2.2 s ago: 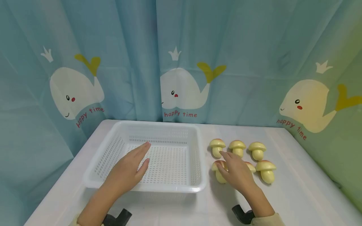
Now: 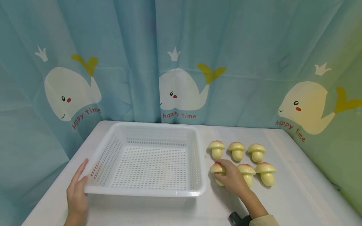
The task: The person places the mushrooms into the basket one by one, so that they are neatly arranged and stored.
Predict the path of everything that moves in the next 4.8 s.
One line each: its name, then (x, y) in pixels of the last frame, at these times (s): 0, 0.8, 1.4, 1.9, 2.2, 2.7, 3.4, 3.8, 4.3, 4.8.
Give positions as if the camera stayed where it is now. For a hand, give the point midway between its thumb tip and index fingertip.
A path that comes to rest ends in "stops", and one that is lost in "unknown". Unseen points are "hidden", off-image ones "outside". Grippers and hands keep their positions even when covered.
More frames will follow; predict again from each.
yellow toy mushroom: (219, 173) (220, 169) (220, 166) (218, 158) (215, 152) (206, 143) (195, 133) (186, 130) (167, 130) (153, 133)
right hand: (215, 168) (215, 165) (216, 162) (214, 154) (211, 146) (203, 138) (190, 128) (181, 125) (162, 125) (148, 127)

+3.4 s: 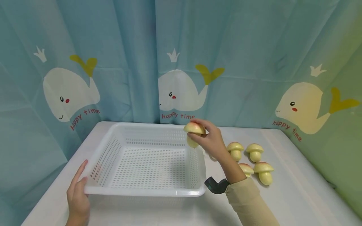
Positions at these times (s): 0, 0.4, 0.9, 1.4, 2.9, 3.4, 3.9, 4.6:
yellow toy mushroom: (194, 133) (185, 131) (167, 130) (152, 133) (131, 141) (131, 146) (130, 148) (129, 151)
right hand: (190, 128) (181, 126) (162, 125) (147, 128) (127, 136) (127, 142) (127, 144) (126, 147)

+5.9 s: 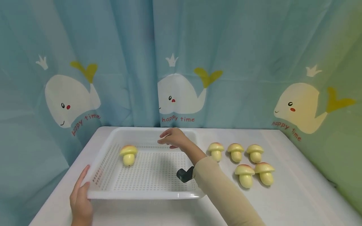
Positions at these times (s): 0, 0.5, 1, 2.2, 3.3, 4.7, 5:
right hand: (158, 140) (175, 136) (190, 137) (220, 151) (241, 164) (238, 171) (238, 171)

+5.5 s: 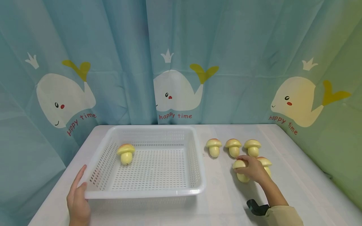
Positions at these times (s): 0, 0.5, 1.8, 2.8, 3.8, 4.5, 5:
yellow toy mushroom: (242, 169) (238, 167) (230, 160) (215, 146) (189, 135) (169, 138) (156, 140)
right hand: (236, 166) (233, 162) (224, 154) (210, 141) (183, 130) (163, 133) (150, 135)

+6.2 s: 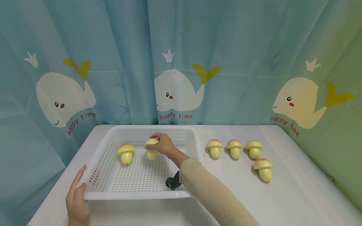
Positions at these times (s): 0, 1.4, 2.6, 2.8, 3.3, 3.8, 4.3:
yellow toy mushroom: (152, 148) (152, 153) (146, 154) stops
right hand: (147, 143) (147, 149) (147, 145) (146, 142) (158, 136) (173, 135) (191, 135)

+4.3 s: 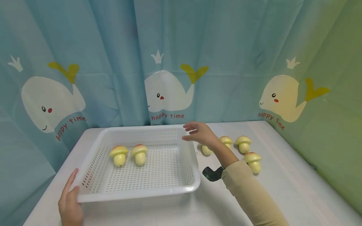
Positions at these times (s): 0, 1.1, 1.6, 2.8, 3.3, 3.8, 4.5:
right hand: (183, 133) (213, 138) (224, 142) (250, 154) (249, 158) stops

